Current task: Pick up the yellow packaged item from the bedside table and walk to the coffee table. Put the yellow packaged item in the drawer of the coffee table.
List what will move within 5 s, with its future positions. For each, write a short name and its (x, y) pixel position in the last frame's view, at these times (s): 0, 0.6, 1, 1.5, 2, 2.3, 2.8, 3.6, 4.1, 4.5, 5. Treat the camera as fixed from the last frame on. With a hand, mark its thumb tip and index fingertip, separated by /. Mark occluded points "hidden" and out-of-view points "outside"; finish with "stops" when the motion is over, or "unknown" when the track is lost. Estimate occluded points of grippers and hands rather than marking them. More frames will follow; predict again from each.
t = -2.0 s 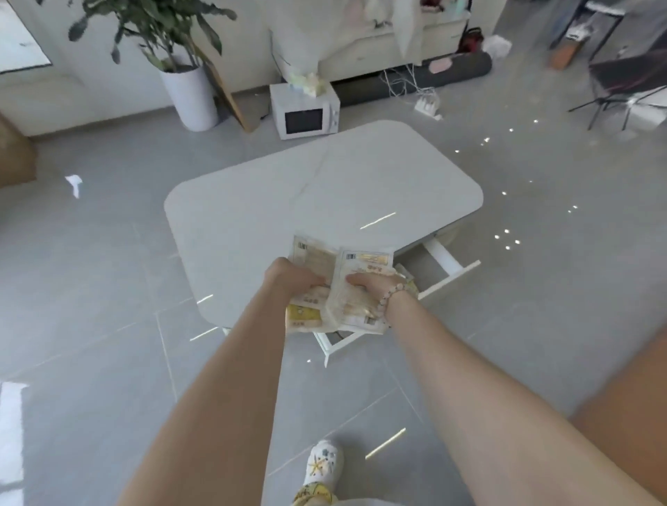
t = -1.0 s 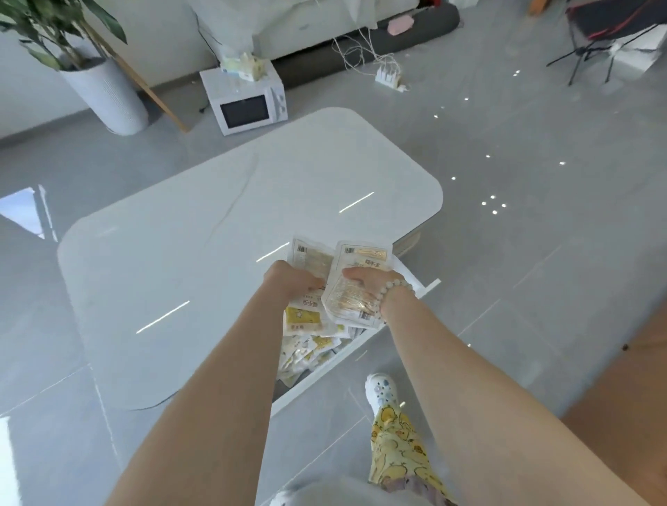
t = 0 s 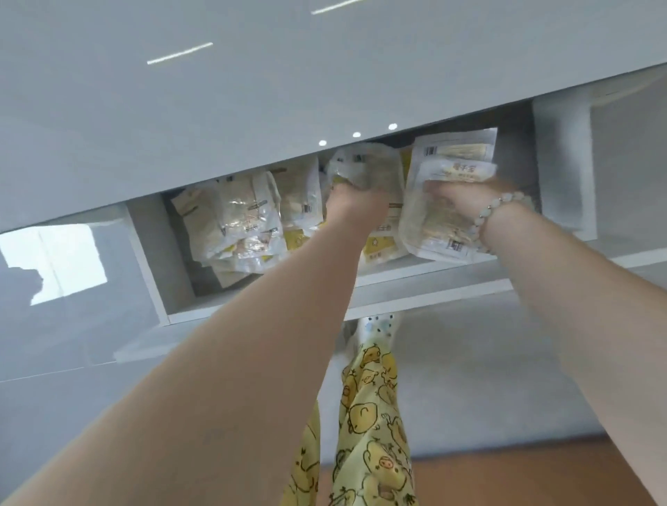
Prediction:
bunch of yellow-and-white packets: (370, 203) (347, 190) (335, 178) (318, 199) (318, 199) hidden hidden hidden hidden hidden hidden
bunch of white-backed packets: (448, 198) (456, 198) (461, 192) (461, 192) hidden hidden hidden hidden hidden hidden hidden
left hand: (376, 198)/(366, 193) (401, 197)/(383, 166) (389, 208)/(357, 170) unknown
right hand: (420, 175)/(437, 184) (425, 194)/(473, 194) (440, 196)/(494, 175) unknown

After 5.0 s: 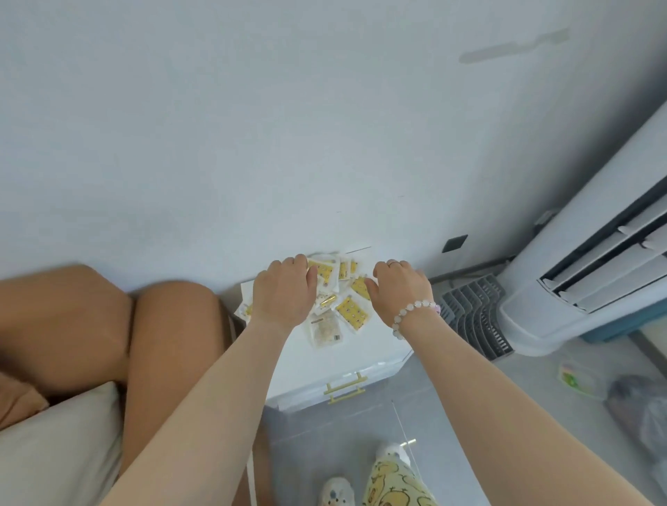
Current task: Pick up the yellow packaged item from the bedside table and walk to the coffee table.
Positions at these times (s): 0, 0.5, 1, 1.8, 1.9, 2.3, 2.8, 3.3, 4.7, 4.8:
bunch of yellow-and-white packets: (325, 330) (325, 330) (325, 330) (331, 328) (330, 333) (284, 298) (259, 310) (266, 320) (425, 270) (454, 285)
bunch of yellow patterned packets: (352, 312) (352, 312) (352, 312) (354, 313) (356, 321) (360, 330) (361, 332) (360, 326) (488, 303) (519, 329)
left hand: (310, 269)/(298, 278) (310, 265)/(302, 271) (322, 308)/(314, 312) (341, 331)/(313, 327) (335, 336)/(312, 330) (294, 294)/(274, 295) (269, 310)/(253, 305) (274, 323)/(253, 321) (442, 275)/(434, 263) (472, 293)/(466, 280)
right hand: (366, 271)/(376, 271) (366, 248)/(371, 252) (358, 288)/(365, 285) (345, 313)/(371, 293) (346, 319)/(374, 305) (351, 325)/(369, 322) (353, 329)/(368, 327) (356, 322)/(367, 318) (487, 287)/(501, 294) (521, 314)/(535, 322)

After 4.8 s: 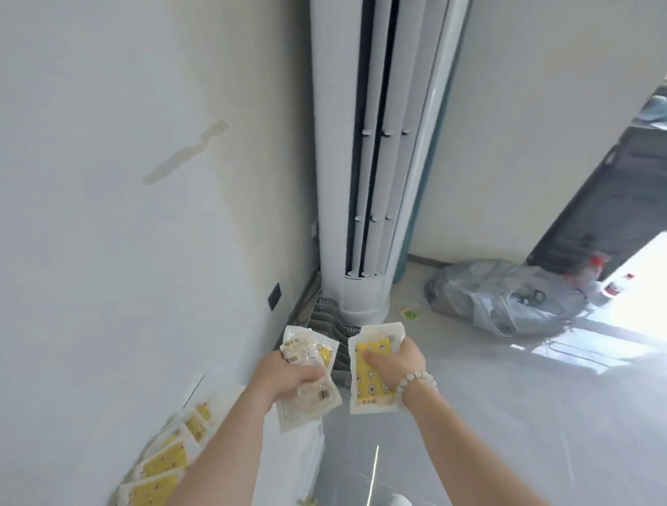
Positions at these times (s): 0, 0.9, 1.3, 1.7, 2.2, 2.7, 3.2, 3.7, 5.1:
bunch of yellow-and-white packets: (307, 378) outside outside hidden hidden hidden hidden hidden hidden
bunch of yellow patterned packets: (375, 369) outside hidden hidden hidden hidden hidden hidden hidden
left hand: (325, 369)/(312, 363) outside outside unknown
right hand: (366, 351)/(378, 349) outside unknown

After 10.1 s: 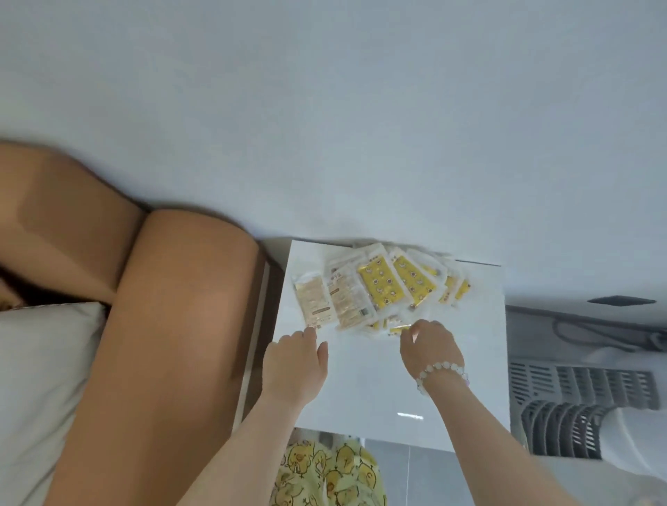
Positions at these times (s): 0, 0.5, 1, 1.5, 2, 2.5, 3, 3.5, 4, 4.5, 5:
bunch of yellow patterned packets: (314, 299) (316, 292) (320, 294) (323, 297) (335, 352) (385, 347) (625, 413) hidden hidden hidden hidden
stack of yellow patterned packets: (380, 281) (376, 273) (363, 280) (344, 287) (352, 345) (435, 361) outside hidden hidden hidden hidden
left hand: (326, 332)/(314, 327) (330, 300)/(294, 276) (358, 300)/(311, 284) (341, 311)/(321, 290) (334, 352)/(337, 347) (404, 361)/(417, 349) outside unknown
right hand: (410, 323)/(411, 328) (361, 276)/(400, 258) (356, 280)/(369, 280) (336, 280)/(344, 292) (330, 324)/(341, 327) (427, 316)/(431, 328) outside unknown

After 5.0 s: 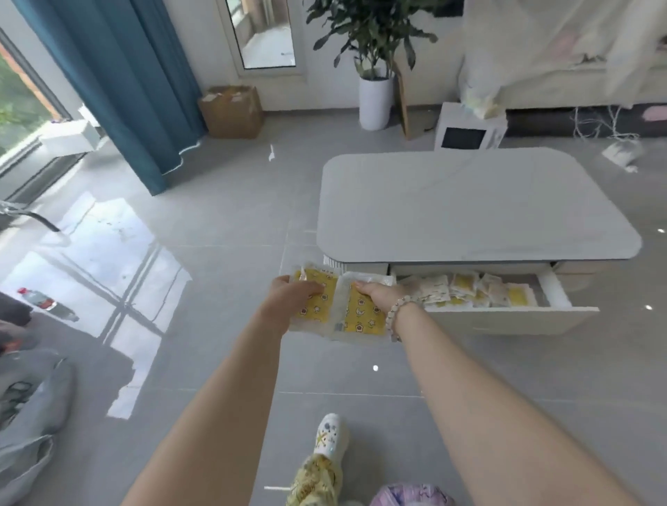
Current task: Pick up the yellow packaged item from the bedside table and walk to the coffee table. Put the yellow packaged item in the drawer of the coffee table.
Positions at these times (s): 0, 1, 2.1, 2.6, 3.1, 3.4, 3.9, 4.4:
bunch of yellow patterned packets: (315, 298) (465, 216) (538, 273) (504, 287) (509, 288) stops
stack of yellow patterned packets: (365, 308) (500, 245) (559, 297) (529, 291) (523, 303) stops
left hand: (323, 288)/(316, 287) (472, 217)/(467, 214) (543, 272)/(539, 271) (509, 283)/(492, 280) (510, 289)/(501, 283) (511, 291)/(497, 281) (517, 284)/(504, 280) (524, 182)/(513, 192)
right hand: (342, 276)/(365, 294) (502, 221)/(502, 231) (554, 268)/(558, 291) (529, 275)/(531, 290) (520, 287)/(530, 293) (519, 290)/(539, 296) (536, 273)/(544, 277) (549, 179)/(549, 189)

